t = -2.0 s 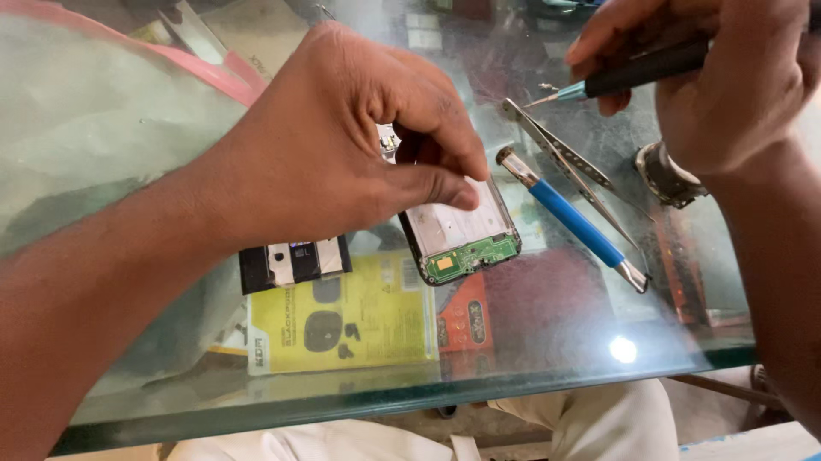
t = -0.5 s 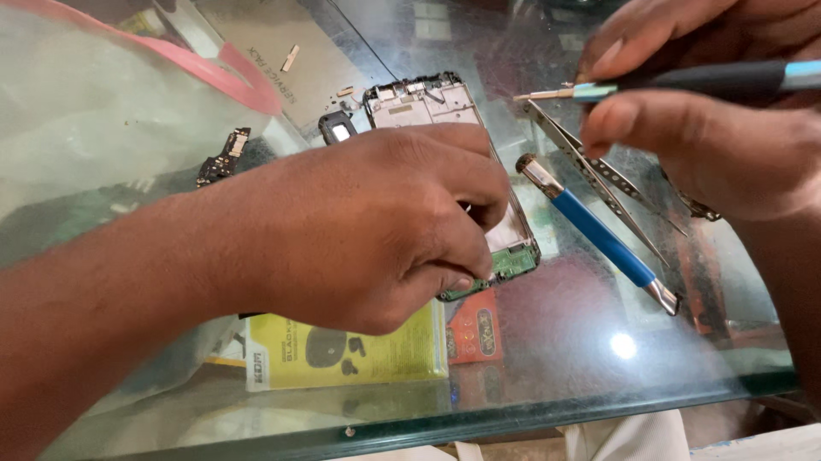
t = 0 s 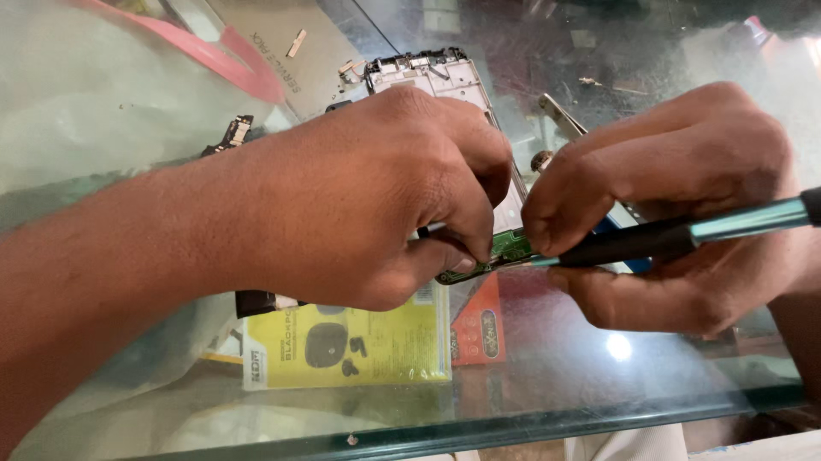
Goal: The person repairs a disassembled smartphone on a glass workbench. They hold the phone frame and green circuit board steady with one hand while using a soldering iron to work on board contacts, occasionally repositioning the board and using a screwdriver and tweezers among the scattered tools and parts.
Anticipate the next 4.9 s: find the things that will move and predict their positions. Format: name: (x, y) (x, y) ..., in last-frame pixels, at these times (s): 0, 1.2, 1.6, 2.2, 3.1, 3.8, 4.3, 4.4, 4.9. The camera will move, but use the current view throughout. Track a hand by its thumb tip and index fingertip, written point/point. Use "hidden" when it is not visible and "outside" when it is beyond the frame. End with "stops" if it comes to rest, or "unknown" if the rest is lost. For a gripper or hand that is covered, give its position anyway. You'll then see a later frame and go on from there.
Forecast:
black and teal precision screwdriver: (680, 234) (784, 74) (792, 76) (782, 84) (702, 161) (696, 162) (697, 162) (700, 165) (683, 156)
left hand: (452, 264)/(476, 270) (451, 266)/(471, 269) (456, 312)/(471, 302) (460, 448)/(490, 428) (456, 249)/(501, 252) (469, 250)/(499, 248) stops
right hand: (574, 266)/(580, 242) (633, 62)/(614, 49) (681, 53)/(633, 75) (651, 36)/(621, 67) (599, 221)/(595, 209) (584, 220)/(585, 210) (594, 224)/(587, 211) (588, 221)/(584, 208) (583, 221)/(585, 214)

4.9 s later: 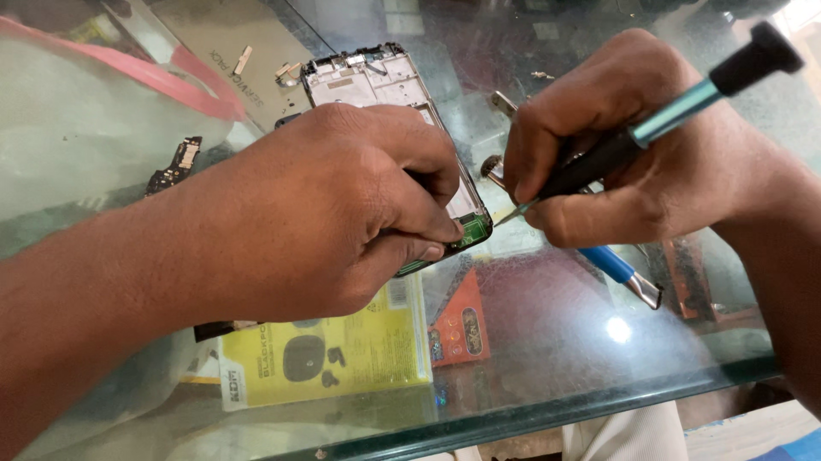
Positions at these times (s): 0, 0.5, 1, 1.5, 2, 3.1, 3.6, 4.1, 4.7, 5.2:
black and teal precision screwdriver: (629, 140) (640, 143) (642, 156) (639, 163) (638, 151) (639, 157) (586, 136) (542, 137) (556, 136) (551, 137)
right hand: (541, 212)/(543, 204) (546, 212)/(546, 196) (551, 217)/(548, 207) (548, 223)/(551, 216) (547, 213)/(548, 203) (548, 220)/(545, 211) (497, 219)/(502, 170) (518, 206)/(490, 115) (519, 193)/(505, 97) (545, 224)/(555, 23)

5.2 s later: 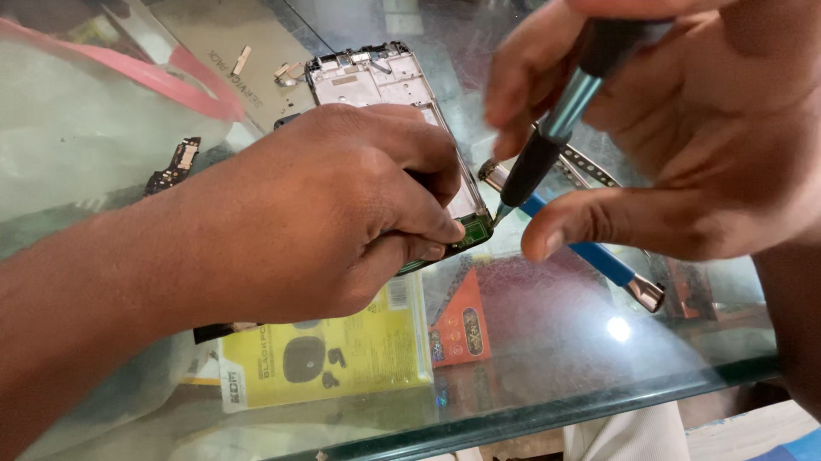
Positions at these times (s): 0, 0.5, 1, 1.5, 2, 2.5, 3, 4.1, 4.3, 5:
black and teal precision screwdriver: (550, 136) (548, 139) (554, 142) (554, 134) (557, 99) (561, 107) (585, 131) (582, 127) (627, 85) (584, 102)
right hand: (545, 223)/(553, 21) (536, 189)/(525, 25) (527, 196)/outside (535, 194)/outside (524, 172)/(515, 130) (538, 180)/(518, 136) (534, 213)/(569, 122) (545, 176)/(551, 89) (559, 135)/(560, 115) (525, 151)/(523, 121)

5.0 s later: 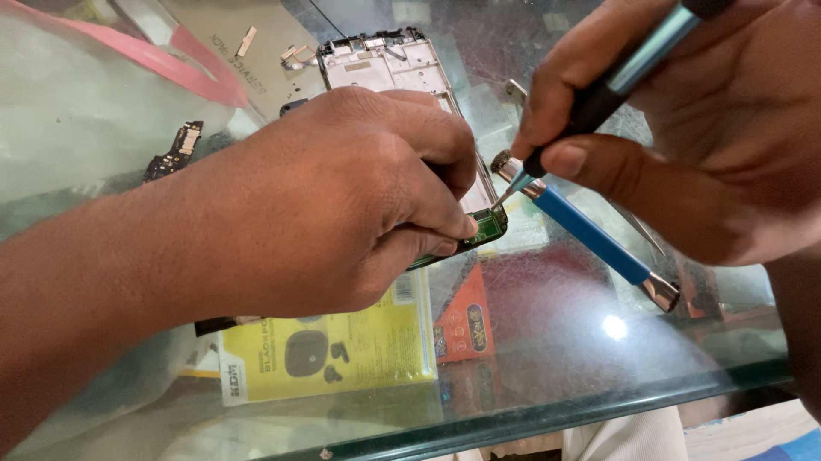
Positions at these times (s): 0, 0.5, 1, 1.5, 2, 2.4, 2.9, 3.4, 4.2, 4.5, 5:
black and teal precision screwdriver: (613, 90) (587, 105) (570, 97) (566, 86) (665, 14) (665, 29) (583, 115) (565, 139) (550, 169) (556, 135) (583, 126)
left hand: (435, 236)/(474, 239) (434, 239)/(478, 238) (430, 238)/(473, 242) (428, 236)/(473, 239) (430, 208)/(480, 194) (394, 212)/(452, 204) (377, 223)/(438, 244) (373, 225)/(434, 244) (374, 229)/(431, 247) (375, 227)/(436, 241) (387, 225)/(448, 238)
right hand: (546, 142)/(547, 109) (513, 189)/(568, 88) (519, 198)/(549, 85) (511, 164)/(515, 99) (616, 89)/(627, 63) (563, 138)/(590, 60) (513, 195)/(534, 113) (503, 213)/(529, 110) (520, 216)/(539, 110) (519, 184)/(533, 118) (526, 167)/(537, 102)

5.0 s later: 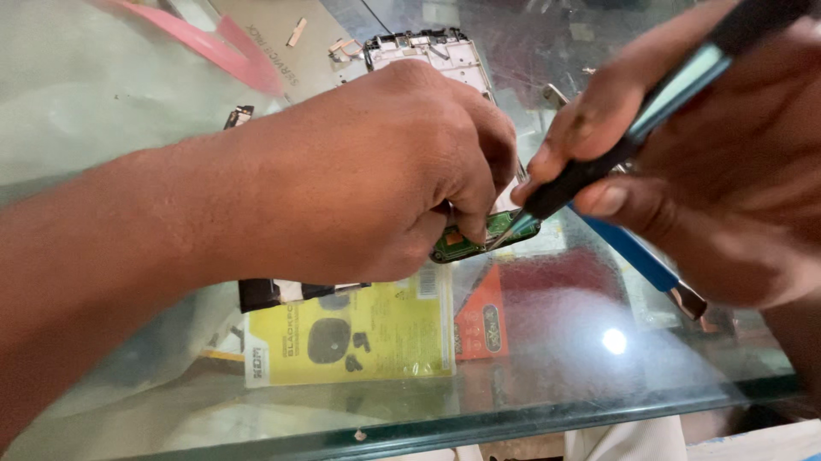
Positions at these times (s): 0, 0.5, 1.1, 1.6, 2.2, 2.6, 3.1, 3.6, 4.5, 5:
black and teal precision screwdriver: (635, 134) (620, 153) (589, 182) (586, 140) (591, 151) (681, 95) (621, 154) (587, 167) (556, 203) (566, 196)
left hand: (424, 220)/(483, 237) (422, 220)/(467, 245) (426, 237)/(461, 243) (431, 232)/(473, 239) (431, 227)/(478, 237) (429, 225)/(485, 236) (408, 233)/(486, 247) (413, 233)/(476, 246) (399, 225)/(457, 242) (411, 228)/(450, 237)
right hand: (572, 172)/(590, 110) (567, 188)/(592, 128) (514, 225)/(544, 153) (531, 210)/(544, 153) (547, 194)/(535, 164) (577, 184)/(597, 96) (547, 239)/(562, 147) (531, 232)/(556, 118) (504, 243)/(514, 184) (529, 251)/(529, 194)

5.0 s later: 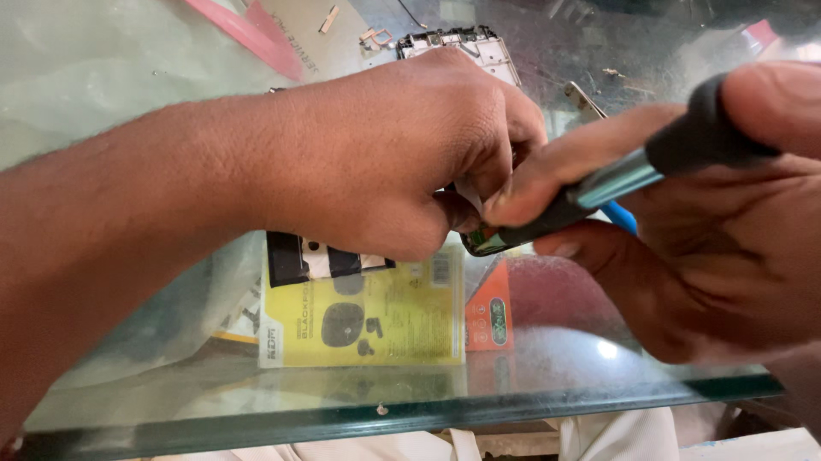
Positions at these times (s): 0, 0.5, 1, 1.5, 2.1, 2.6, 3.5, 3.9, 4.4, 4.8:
black and teal precision screwdriver: (588, 193) (577, 185) (580, 197) (582, 191) (754, 80) (623, 184) (605, 145) (582, 148) (561, 148) (556, 166)
left hand: (433, 219)/(471, 229) (426, 211)/(467, 210) (425, 214)/(460, 228) (426, 215)/(475, 237) (440, 206)/(517, 234) (454, 201)/(500, 226) (445, 195)/(494, 212) (440, 170)/(506, 182) (446, 176)/(508, 183) (435, 168)/(500, 181)
right hand: (547, 246)/(552, 189) (512, 223)/(506, 165) (525, 242)/(554, 164) (529, 250)/(547, 177) (637, 158)/(658, 88) (539, 227)/(559, 161) (535, 214)/(573, 118) (516, 200)/(574, 62) (509, 205)/(511, 148) (499, 220)/(642, 60)

